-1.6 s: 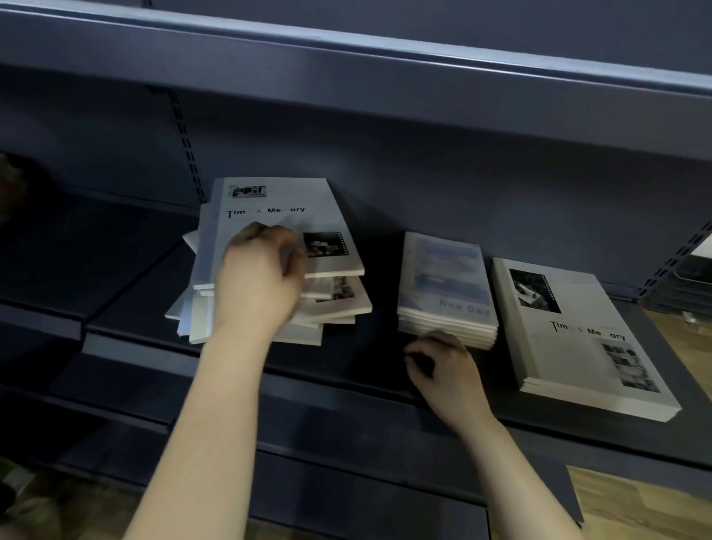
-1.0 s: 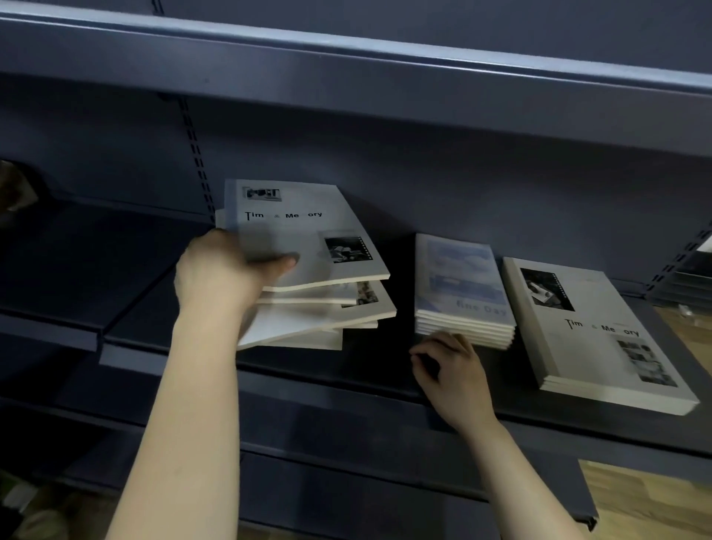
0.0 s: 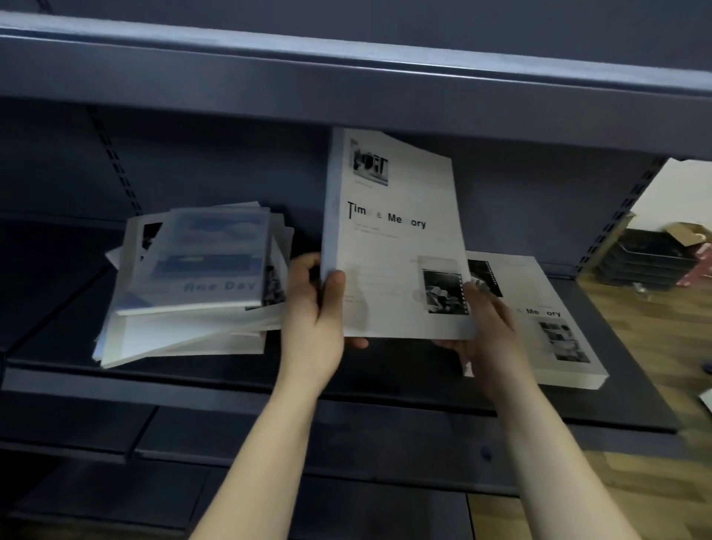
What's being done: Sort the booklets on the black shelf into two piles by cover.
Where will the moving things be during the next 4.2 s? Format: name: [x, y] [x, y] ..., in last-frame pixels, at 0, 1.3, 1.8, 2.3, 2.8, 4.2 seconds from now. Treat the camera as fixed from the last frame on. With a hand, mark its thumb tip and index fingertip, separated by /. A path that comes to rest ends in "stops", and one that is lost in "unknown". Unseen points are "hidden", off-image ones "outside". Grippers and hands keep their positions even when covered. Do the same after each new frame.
white Time & Memory booklet with blue spine: [397, 239] [514, 313] [516, 312] [517, 305] stops
left hand: [335, 271]/[333, 258] [443, 356]/[436, 339] [439, 358]/[435, 342] [438, 359]/[434, 343] [428, 344]/[429, 335] [196, 266]/[152, 264]
right hand: [465, 287]/[463, 285] [565, 345]/[565, 334] [537, 376]/[553, 329] [534, 367]/[560, 322] [529, 359]/[534, 339] [365, 360]/[360, 355]

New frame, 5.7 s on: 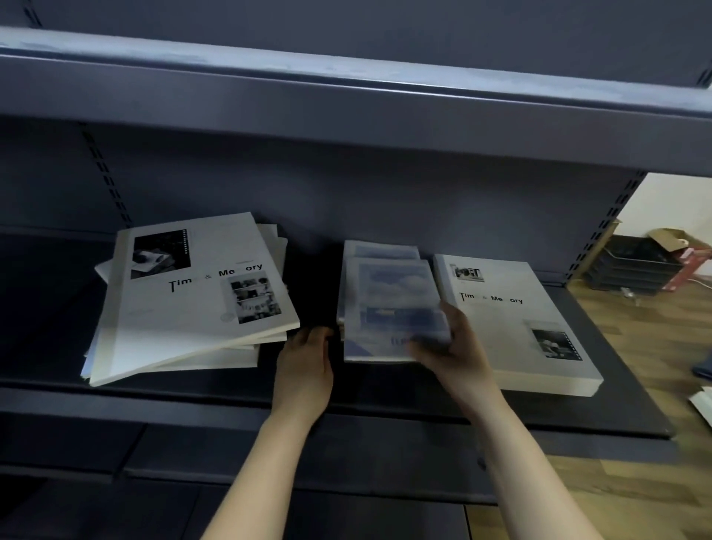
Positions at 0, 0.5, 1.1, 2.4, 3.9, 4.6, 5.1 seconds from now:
small blue fine Day booklet: [394, 308] [386, 293] [383, 276] stops
white Time & Memory booklet with beige spine: [191, 292] [191, 292] [191, 292] [191, 292] [254, 248] [478, 275] [520, 316]
left hand: [318, 344]/[328, 329] [321, 344]/[327, 345] [323, 338]/[330, 340] [255, 303]/[269, 264] [188, 259]/[179, 238] [392, 312]/[395, 307] [402, 352]/[400, 357]
right hand: [404, 343]/[426, 310] [391, 342]/[407, 307] [385, 322]/[399, 293] [344, 357]/[337, 351] [364, 325]/[346, 328] [528, 324]/[527, 308] [572, 337]/[575, 345]

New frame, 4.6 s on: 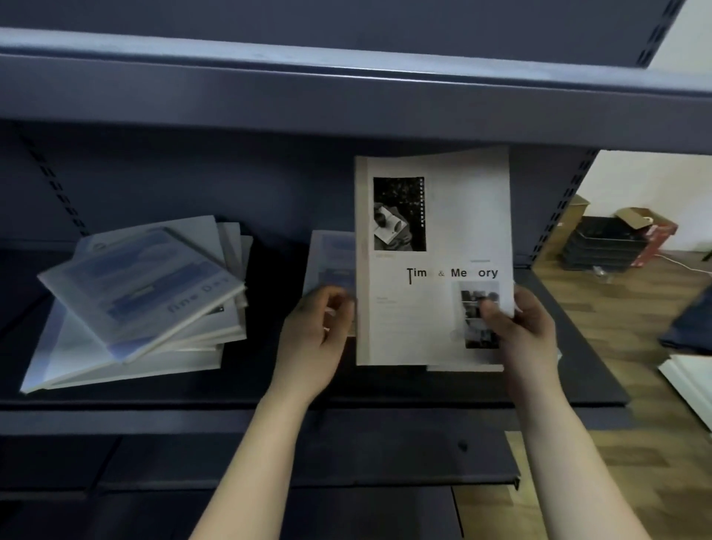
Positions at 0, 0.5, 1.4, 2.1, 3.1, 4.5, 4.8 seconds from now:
white Time & Memory booklet with beige spine: [435, 262] [480, 299] [473, 303] [468, 296] stops
small blue fine Day booklet: [142, 289] [142, 289] [142, 289] [142, 289] [142, 289] [172, 285] [181, 271]
left hand: [349, 303]/[352, 298] [367, 343]/[365, 348] [366, 347]/[361, 349] [363, 347]/[362, 348] [347, 329]/[346, 322] [179, 294]/[69, 279] [156, 278]/[92, 274]
right hand: [483, 306]/[482, 290] [529, 316]/[532, 323] [499, 368]/[510, 319] [495, 362]/[504, 307] [424, 338]/[415, 328] [329, 358]/[322, 351] [329, 358]/[322, 351]

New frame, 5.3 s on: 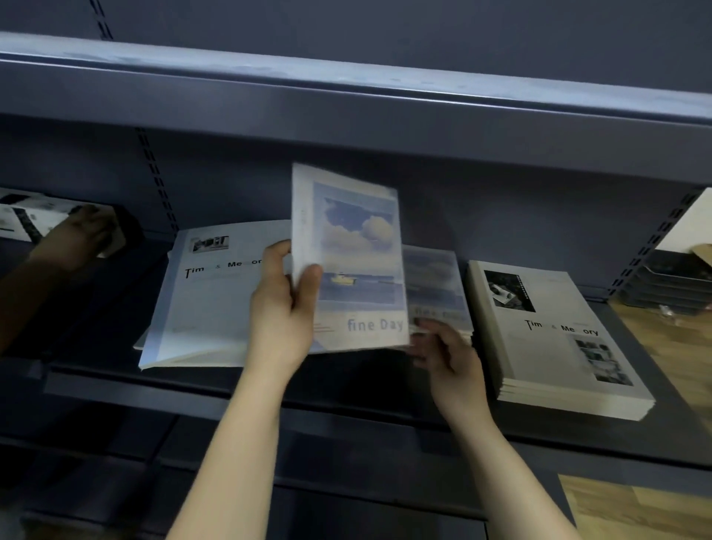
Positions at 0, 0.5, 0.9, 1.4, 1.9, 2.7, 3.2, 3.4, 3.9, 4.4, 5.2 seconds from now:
small blue fine Day booklet: [350, 262] [428, 308] [419, 310] [422, 301] [419, 288] [418, 283] stops
white Time & Memory booklet with blue spine: [225, 289] [225, 289] [225, 289] [225, 289] [225, 289] [225, 289] [225, 289] [225, 289] [244, 283] [246, 279] [371, 273]
left hand: [311, 263]/[302, 245] [375, 317]/[385, 329] [371, 348]/[373, 337] [366, 357]/[365, 349] [365, 358]/[367, 356] [370, 355]/[372, 349] [396, 314]/[397, 307] [334, 288]/[333, 277] [237, 280]/[189, 298] [211, 285]/[151, 278] [309, 293]/[300, 279]
right hand: [427, 336]/[414, 327] [476, 313]/[468, 305] [422, 358]/[457, 311] [413, 351]/[442, 319] [413, 334]/[432, 306] [412, 329]/[430, 302] [408, 346]/[415, 341] [389, 365]/[394, 359] [389, 371]/[390, 366] [389, 370]/[389, 366] [454, 326]/[430, 319]

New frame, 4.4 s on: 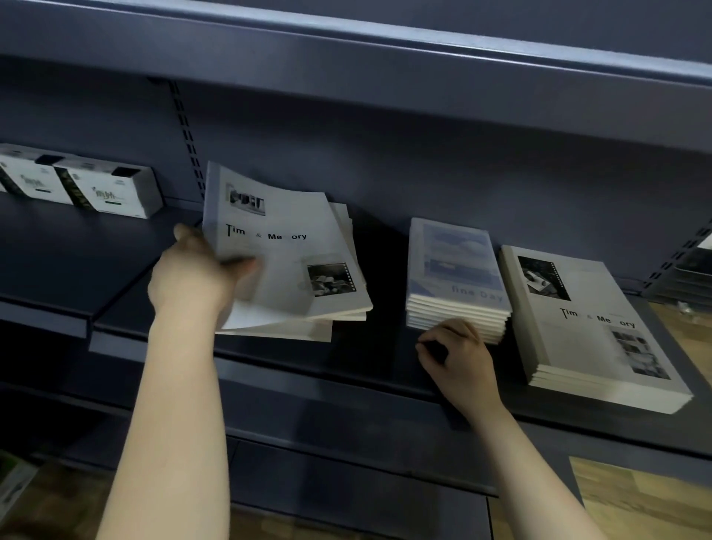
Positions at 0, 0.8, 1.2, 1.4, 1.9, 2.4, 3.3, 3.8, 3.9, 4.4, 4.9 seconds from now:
white Time & Memory booklet with blue spine: [285, 252] [417, 252] [508, 277] [556, 288] [613, 324] [595, 332] [599, 321] [597, 314] stops
left hand: [255, 255]/[197, 245] [360, 269]/[354, 254] [453, 296]/[442, 280] [483, 309]/[483, 307] [488, 349]/[481, 356] [472, 357]/[473, 354] [477, 358]/[474, 356] [479, 359]/[475, 355] [479, 359]/[475, 355] [480, 346]/[479, 342] [375, 275]/[367, 269]
right hand: [422, 350]/[422, 346] [501, 310]/[475, 301] [563, 336]/[570, 317] [622, 343]/[627, 327] [674, 357]/[674, 357] [652, 367]/[687, 356] [623, 408]/[627, 342] [618, 392]/[622, 332] [617, 392]/[622, 332] [595, 376]/[598, 348] [470, 354]/[461, 345]

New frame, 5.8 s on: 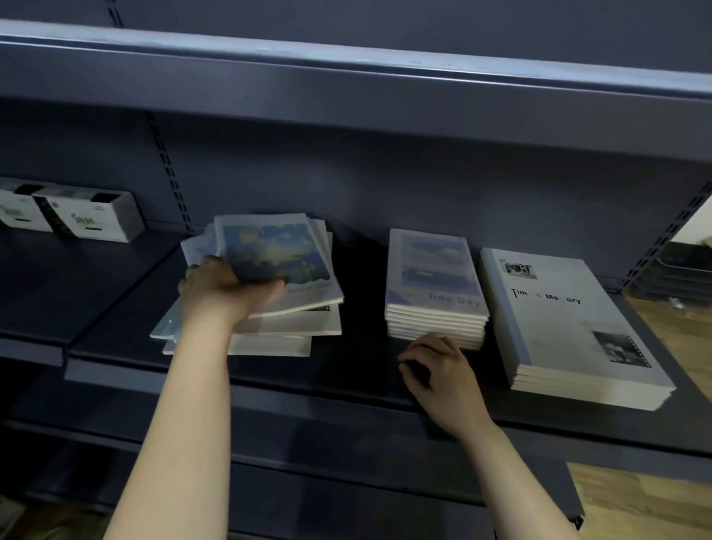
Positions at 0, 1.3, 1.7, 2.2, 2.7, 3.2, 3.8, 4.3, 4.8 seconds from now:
small booklet with blue and yellow painted cover: [276, 262] [454, 275] [448, 293] [436, 274] [432, 267] stops
left hand: [291, 278]/[228, 269] [388, 345]/[395, 320] [386, 348]/[390, 321] [385, 351]/[397, 338] [383, 349]/[398, 333] [386, 349]/[399, 339] [386, 309]/[391, 301] [252, 288]/[246, 290] [256, 284]/[203, 287]
right hand: [404, 368]/[401, 364] [501, 305]/[495, 298] [447, 343]/[476, 299] [437, 315]/[462, 287] [430, 307]/[456, 284] [443, 317]/[461, 295] [429, 361]/[426, 347] [404, 363]/[399, 356] [405, 364]/[401, 355]

